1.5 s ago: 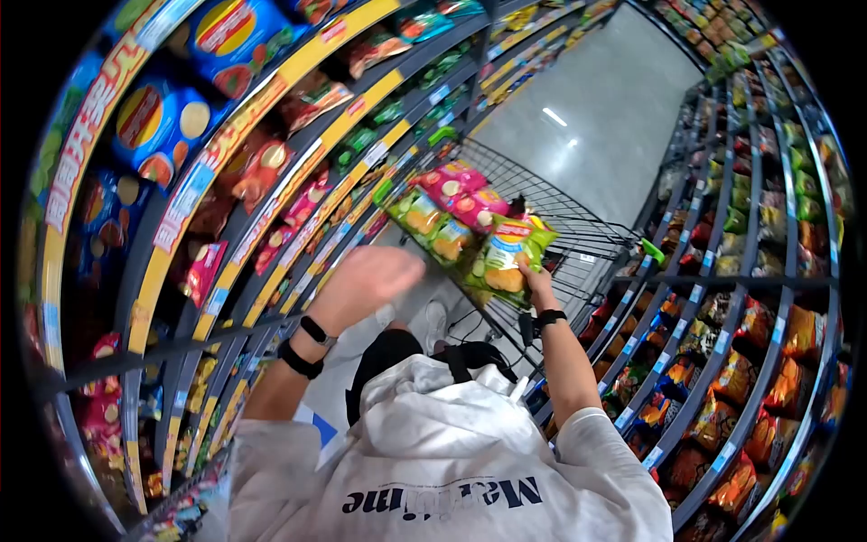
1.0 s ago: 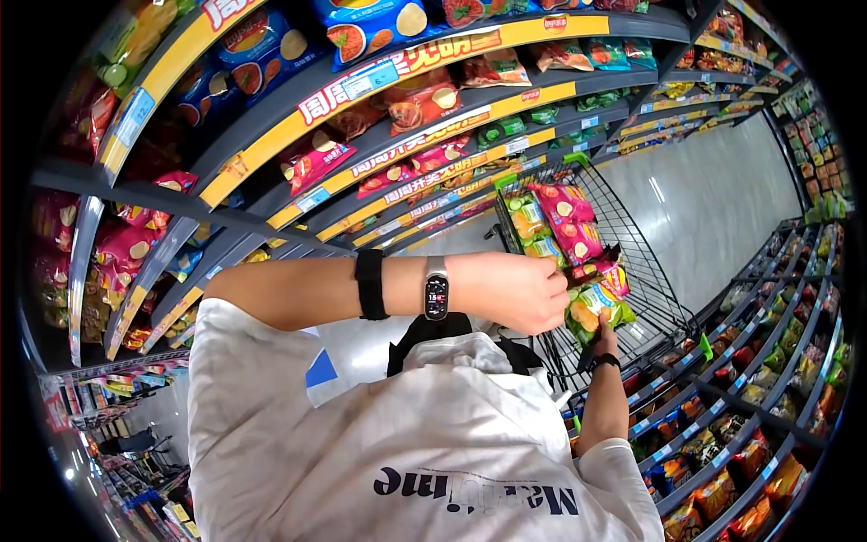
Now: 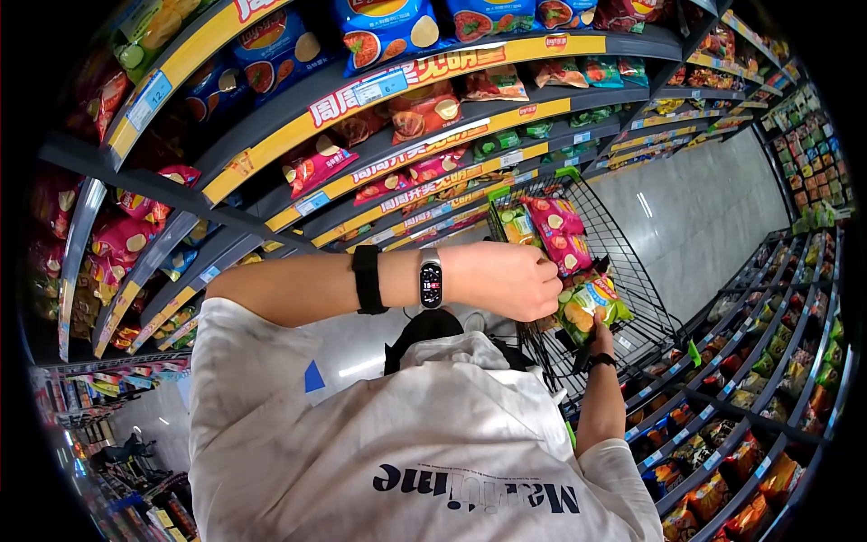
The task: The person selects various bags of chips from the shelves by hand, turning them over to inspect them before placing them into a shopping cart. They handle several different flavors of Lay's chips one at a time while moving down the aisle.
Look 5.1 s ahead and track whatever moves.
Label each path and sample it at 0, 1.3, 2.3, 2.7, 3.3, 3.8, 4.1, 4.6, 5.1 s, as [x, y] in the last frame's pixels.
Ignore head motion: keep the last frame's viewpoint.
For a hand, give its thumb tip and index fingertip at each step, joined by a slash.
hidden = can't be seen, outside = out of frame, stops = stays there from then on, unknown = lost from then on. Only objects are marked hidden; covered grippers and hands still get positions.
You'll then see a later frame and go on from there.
green Lay's chip bag: [591, 304] [581, 257] stops
light blue lime Lay's bag: hidden hidden hidden hidden outside [346, 15] [505, 74] [592, 192] [611, 199]
left hand: [529, 292]/[532, 285] [387, 247]/[392, 232] unknown
right hand: [596, 308]/[591, 308] [578, 272]/[588, 278] unknown

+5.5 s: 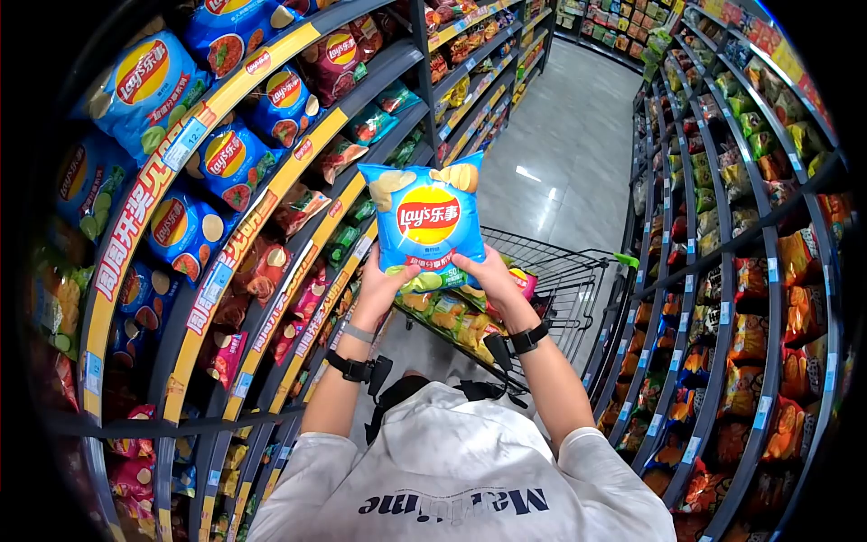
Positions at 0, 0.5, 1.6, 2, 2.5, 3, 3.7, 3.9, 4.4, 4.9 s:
light blue lime Lay's bag: [428, 221] [398, 267] [429, 255] stops
light blue lime Lay's bag: [144, 89] [144, 89] [144, 89] [144, 89] [144, 89] [120, 110] [222, 137] [266, 170] [307, 200] [376, 222]
left hand: [419, 262]/[398, 233] [387, 283]/[379, 270] [273, 332]/[287, 331] [221, 289]/[227, 273] [121, 188]/[100, 173] [126, 167]/[83, 162] [214, 231]/[168, 191] [250, 261]/[217, 208] [305, 265]/[288, 233] [367, 279]/[361, 245]
right hand: [452, 252]/[452, 241] [421, 274]/[416, 276] [422, 277]/[420, 279] [364, 200]/[364, 197] [181, 74]/[190, 46] [139, 95]/[147, 67] [241, 187]/[261, 133] [295, 211]/[305, 158] [341, 234]/[350, 183] [409, 261]/[412, 222]

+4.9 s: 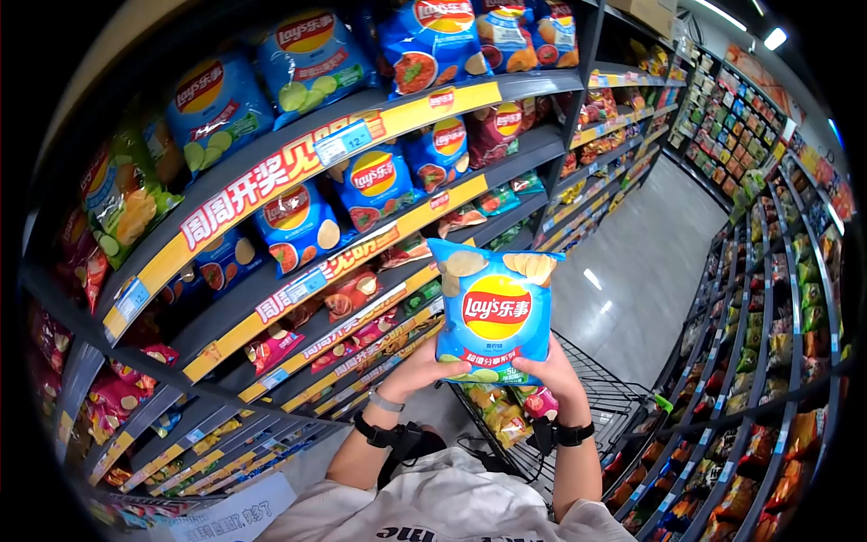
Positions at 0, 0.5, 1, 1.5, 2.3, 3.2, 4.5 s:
light blue lime Lay's bag: [496, 312] [492, 313] [486, 306] [518, 315] [537, 362] [514, 426] [581, 366]
left hand: [472, 361]/[472, 325] [474, 373]/[453, 320] [477, 377]/[453, 320] [525, 377]/[516, 328] [530, 399]/[534, 354] [451, 383]/[457, 363] [370, 283]/[365, 300]
right hand: [511, 358]/[521, 321] [513, 370]/[524, 323] [515, 368]/[520, 318] [558, 377]/[572, 335] [595, 376]/[605, 360] [537, 421]/[545, 423] [539, 322]/[544, 316]

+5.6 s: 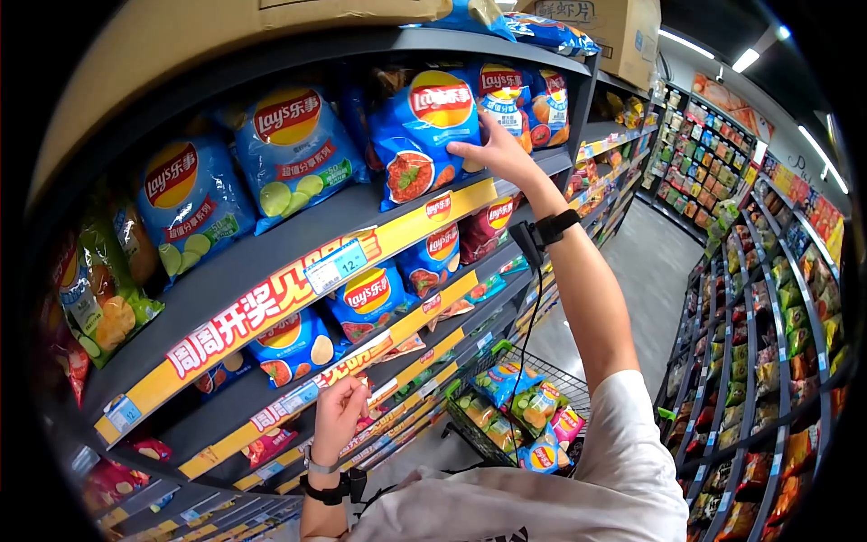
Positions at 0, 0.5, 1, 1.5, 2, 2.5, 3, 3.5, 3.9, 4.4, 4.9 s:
blue Lay's bag with black top: [427, 133] [451, 185] [497, 333] [513, 335] [480, 339] [524, 313] [502, 310] [515, 312] [526, 297] [573, 275] [594, 267]
wire shopping cart with green corners: [549, 420] [549, 420] [549, 420] [595, 385] [588, 396] [594, 394] [597, 380] [605, 376] [609, 378] stops
left hand: [363, 383]/[366, 396] [394, 366]/[391, 354] [500, 379]/[475, 349] [520, 370]/[502, 344] [498, 375]/[477, 350] [533, 346]/[517, 322] [517, 341]/[498, 316] [522, 347]/[502, 316] [529, 327]/[512, 298] [561, 294]/[555, 266] [581, 283]/[576, 264]
right hand: [449, 140]/[462, 113] [497, 174]/[487, 162] [543, 351]/[543, 330] [593, 424]/[600, 422] [586, 439]/[594, 442] [583, 433]/[592, 439] [581, 404]/[585, 410] [582, 406]/[586, 403] [584, 403]/[589, 399] [598, 291]/[585, 288] [604, 286]/[603, 278]

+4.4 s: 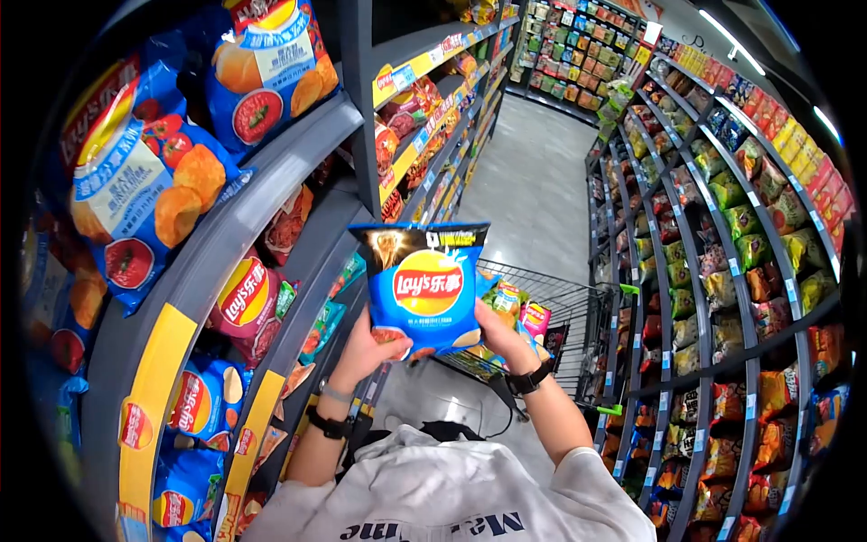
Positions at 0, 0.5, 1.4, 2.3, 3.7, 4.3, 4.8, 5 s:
blue Lay's bag with black top: [424, 289] [458, 250] [522, 239] [509, 308] [487, 341] stops
blue Lay's bag with white label: [135, 183] [135, 183] [135, 183] [135, 183] [135, 183] [110, 167] [209, 302] [292, 304]
left hand: [409, 340]/[390, 291] [439, 298]/[427, 261] [500, 274]/[483, 249] [451, 316]/[437, 296] [214, 294]/[207, 264] [88, 259]/[59, 266] [248, 409]/[138, 373] [332, 417]/[201, 372]
right hand: [470, 303]/[452, 289] [478, 289]/[477, 263] [530, 261]/[521, 254] [513, 309]/[514, 308] [384, 178]/[350, 153] [170, 152]/[171, 106] [313, 317]/[292, 252] [391, 351]/[361, 279]

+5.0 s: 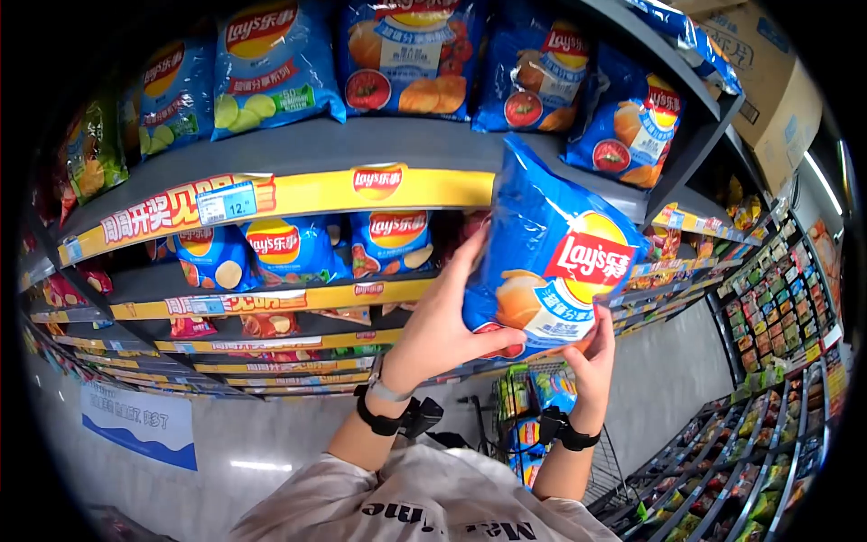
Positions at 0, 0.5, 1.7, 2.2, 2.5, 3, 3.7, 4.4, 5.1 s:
blue Lay's bag with white label: [555, 264] [555, 335] [536, 343] [543, 346] [538, 355] [532, 368] [545, 347] [556, 363] [537, 387]
left hand: [522, 333]/[487, 225] [541, 357]/[534, 306] [516, 373]/[518, 325] [525, 380]/[528, 334] [518, 385]/[521, 343] [513, 396]/[516, 366] [530, 369]/[537, 344] [544, 367]/[553, 346] [521, 335]/[520, 322]
right hand: [565, 346]/[583, 298] [582, 364]/[589, 340] [550, 380]/[570, 357] [564, 386]/[575, 373] [551, 394]/[555, 381] [546, 398]/[557, 392] [561, 374]/[567, 367] [600, 354]/[601, 357] [562, 385]/[562, 388]

